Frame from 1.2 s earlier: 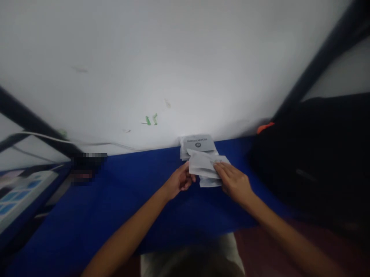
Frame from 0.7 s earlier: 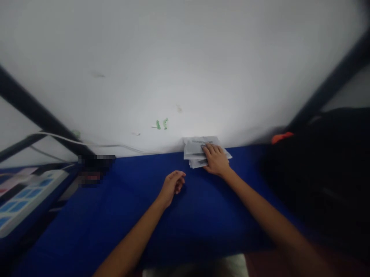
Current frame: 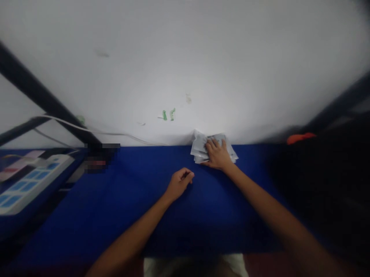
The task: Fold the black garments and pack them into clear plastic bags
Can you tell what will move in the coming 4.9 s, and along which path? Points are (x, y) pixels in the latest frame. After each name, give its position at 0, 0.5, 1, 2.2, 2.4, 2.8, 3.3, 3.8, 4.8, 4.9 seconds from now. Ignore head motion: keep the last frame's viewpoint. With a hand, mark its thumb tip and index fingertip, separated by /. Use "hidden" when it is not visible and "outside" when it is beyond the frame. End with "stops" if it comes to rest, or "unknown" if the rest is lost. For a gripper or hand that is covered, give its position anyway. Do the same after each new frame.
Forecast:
small stack of frosted Rockbros bags: (212, 152) (215, 153) (215, 153) (215, 153) (215, 153) (215, 153) (216, 149) (218, 150) (223, 171) (223, 171)
frosted Rockbros bag with black garment: hidden (215, 147) (215, 147) (215, 147) (215, 147) (215, 147) (217, 139) (218, 141) (201, 200) (202, 203)
left hand: (194, 173)/(193, 177) (196, 177)/(195, 180) (199, 180)/(196, 184) (199, 181)/(197, 185) (199, 182)/(197, 185) (199, 182)/(197, 185) (198, 182)/(196, 185) (198, 182)/(196, 185) (187, 168)/(186, 174) (189, 171)/(187, 177)
right hand: (200, 162)/(205, 144) (206, 179)/(212, 185) (207, 174)/(209, 176) (208, 171)/(210, 174) (209, 171)/(210, 174) (210, 164)/(212, 171) (219, 149)/(217, 155) (220, 152)/(225, 155) (200, 179)/(203, 181) (199, 176)/(202, 180)

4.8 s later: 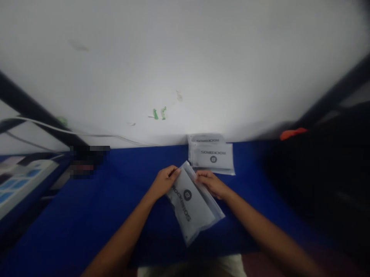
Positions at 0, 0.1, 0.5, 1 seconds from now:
frosted Rockbros bag with black garment: (194, 203) (194, 206) (195, 214) (168, 187)
left hand: (180, 169)/(179, 175) (182, 172)/(181, 178) (186, 176)/(186, 181) (157, 160)/(158, 163)
right hand: (194, 180)/(197, 181) (193, 177)/(196, 181) (193, 172)/(197, 180) (189, 187)/(194, 194)

